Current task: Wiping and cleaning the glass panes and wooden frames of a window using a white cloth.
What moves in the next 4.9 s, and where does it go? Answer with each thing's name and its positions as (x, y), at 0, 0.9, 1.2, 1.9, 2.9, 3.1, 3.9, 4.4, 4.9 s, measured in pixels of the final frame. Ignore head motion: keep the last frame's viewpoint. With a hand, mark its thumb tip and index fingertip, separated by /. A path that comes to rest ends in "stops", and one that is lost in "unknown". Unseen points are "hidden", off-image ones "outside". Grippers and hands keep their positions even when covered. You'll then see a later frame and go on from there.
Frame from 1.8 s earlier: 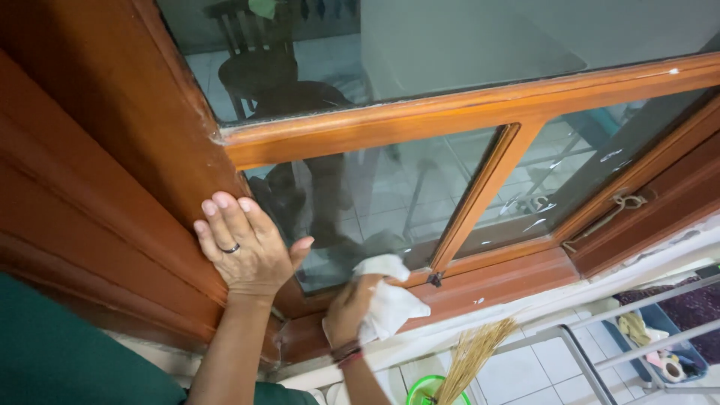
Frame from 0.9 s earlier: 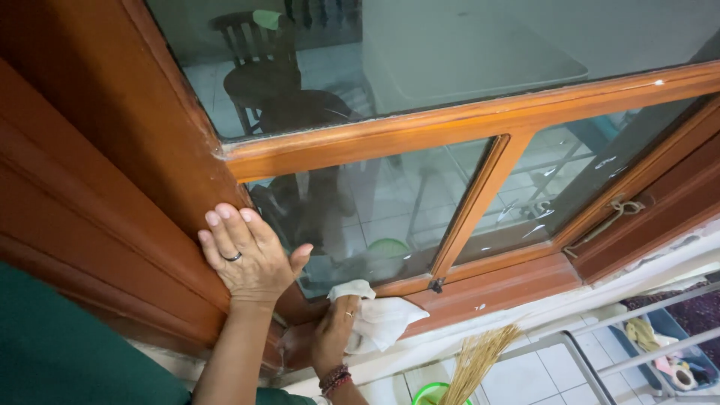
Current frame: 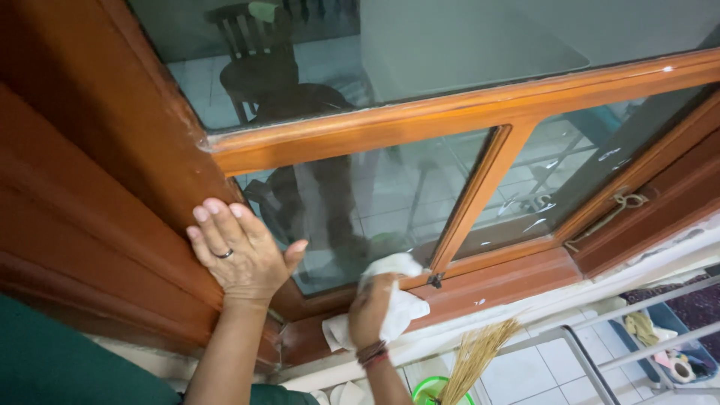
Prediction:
white cleaning cloth: (388, 297) (401, 281) (403, 291) (402, 295) (410, 280) (433, 220) (380, 298) (375, 275) (389, 230)
right hand: (368, 291)/(378, 272) (384, 269)/(396, 248) (388, 284)/(396, 264) (390, 291)/(396, 268) (387, 264)/(395, 256) (387, 203)/(400, 205) (352, 284)/(374, 270) (312, 277)/(316, 266) (358, 218)/(375, 202)

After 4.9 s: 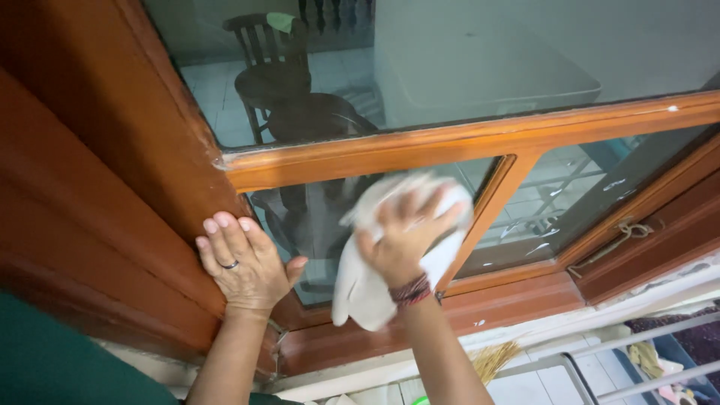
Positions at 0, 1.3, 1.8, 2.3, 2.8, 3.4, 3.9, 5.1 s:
white cleaning cloth: (394, 241) (403, 229) (443, 261) (463, 288) (492, 204) (457, 265) (479, 214) (289, 281)
left hand: (299, 254)/(242, 217) (295, 253)/(240, 218) (291, 253)/(237, 222) (281, 263)/(220, 227) (275, 240)/(224, 211) (270, 245)/(221, 217) (288, 263)/(236, 228) (163, 351)/(125, 310)
right hand: (364, 227)/(381, 213) (385, 208)/(398, 187) (445, 251)/(462, 228) (432, 255)/(448, 239) (463, 179)/(481, 146) (440, 247)/(449, 224) (473, 186)/(493, 156) (247, 280)/(234, 264)

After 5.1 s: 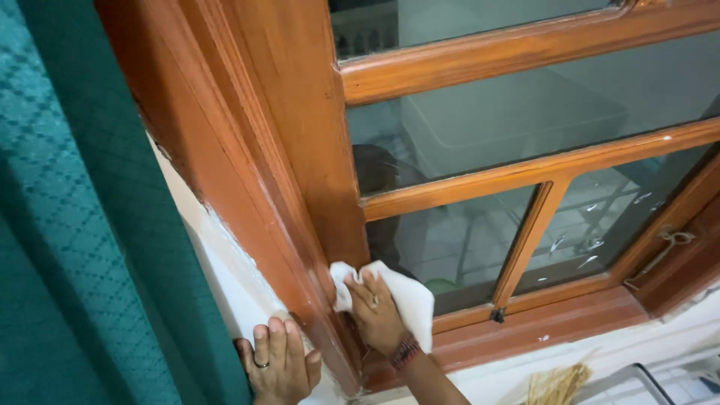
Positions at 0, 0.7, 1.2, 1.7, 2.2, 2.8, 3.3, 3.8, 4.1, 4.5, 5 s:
white cleaning cloth: (390, 299) (381, 348) (376, 339) (393, 372) (392, 379) (428, 322) (421, 332) (444, 354) (436, 368) (496, 357) (457, 376)
left hand: (314, 350)/(289, 318) (338, 391)/(294, 332) (348, 401)/(306, 339) outside/(329, 351) outside/(332, 361) outside/(313, 356) outside/(332, 341) outside/(340, 355) (428, 400)/(429, 364) (410, 374)/(410, 344) (416, 378)/(418, 345)
right hand: (357, 301)/(348, 287) (349, 360)/(352, 323) (335, 349)/(331, 319) (372, 384)/(375, 356) (364, 382)/(369, 359) (401, 320)/(409, 301) (394, 340)/(398, 317) (451, 361)/(457, 348) (401, 373)/(400, 351) (493, 361)/(486, 343) (429, 370)/(432, 353)

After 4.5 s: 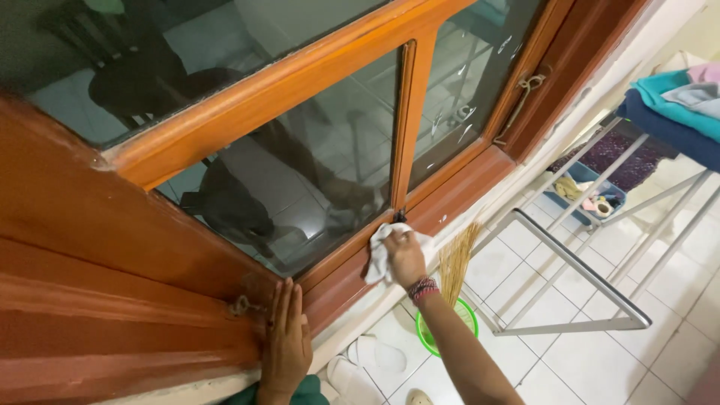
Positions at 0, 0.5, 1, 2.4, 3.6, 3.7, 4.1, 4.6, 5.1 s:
white cleaning cloth: (393, 250) (358, 288) (379, 248) (441, 233) (466, 192) (476, 189) (447, 215) (474, 211) (472, 191)
right hand: (391, 255)/(380, 241) (330, 294)/(329, 275) (444, 219)/(491, 202) (409, 249)/(413, 232) (460, 208)/(462, 197) (467, 206)/(468, 191) (447, 235)/(447, 221) (463, 223)/(457, 209) (472, 211)/(467, 200)

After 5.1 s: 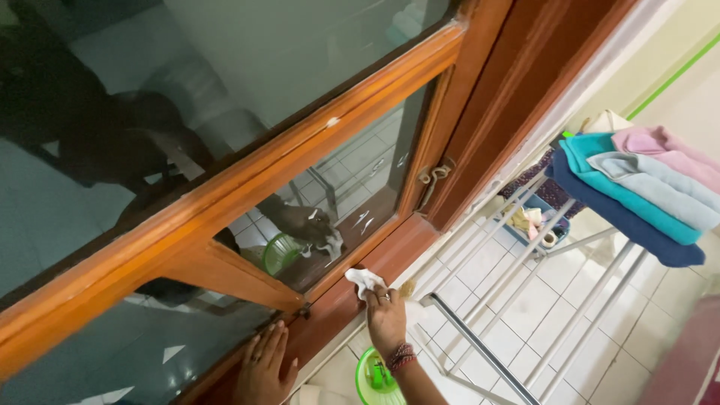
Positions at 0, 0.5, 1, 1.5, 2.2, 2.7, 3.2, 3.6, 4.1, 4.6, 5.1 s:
white cleaning cloth: (370, 285) (366, 293) (392, 278) (364, 292) (361, 323) (353, 297) (364, 287) (310, 343) (389, 251) (325, 320) (343, 340)
left hand: (294, 361)/(284, 329) (296, 362)/(286, 332) (294, 367)/(283, 333) (282, 372)/(274, 336) (292, 381)/(295, 341) (291, 390)/(293, 342) (292, 387)/(295, 339) (293, 384)/(297, 340) (296, 386)/(297, 341) (289, 370)/(298, 346) (289, 372)/(296, 344)
right hand: (369, 307)/(365, 294) (368, 310)/(366, 300) (394, 262)/(401, 255) (337, 312)/(340, 290) (335, 339)/(337, 314) (362, 312)/(357, 288) (367, 305)/(365, 280) (305, 359)/(313, 336) (391, 261)/(395, 252) (330, 335)/(334, 318) (311, 345)/(314, 328)

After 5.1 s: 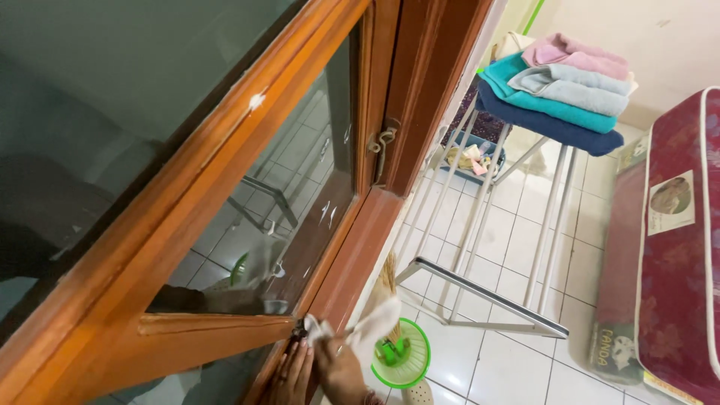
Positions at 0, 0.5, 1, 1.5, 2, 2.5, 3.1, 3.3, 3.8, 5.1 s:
white cleaning cloth: (354, 328) (348, 296) (342, 302) (325, 351) (356, 333) (363, 229) (369, 104) (377, 66) (360, 56) (321, 240)
left hand: (312, 381)/(308, 351) (324, 397)/(304, 348) outside/(304, 353) (318, 368)/(305, 344) unknown
right hand: (325, 347)/(321, 330) (332, 314)/(331, 296) (351, 311)/(348, 299) (330, 356)/(328, 344) (386, 322)/(383, 328) (364, 184)/(357, 125) (350, 53)/outside (324, 92)/(309, 26) (322, 103)/(299, 57) (249, 247)/(260, 193)

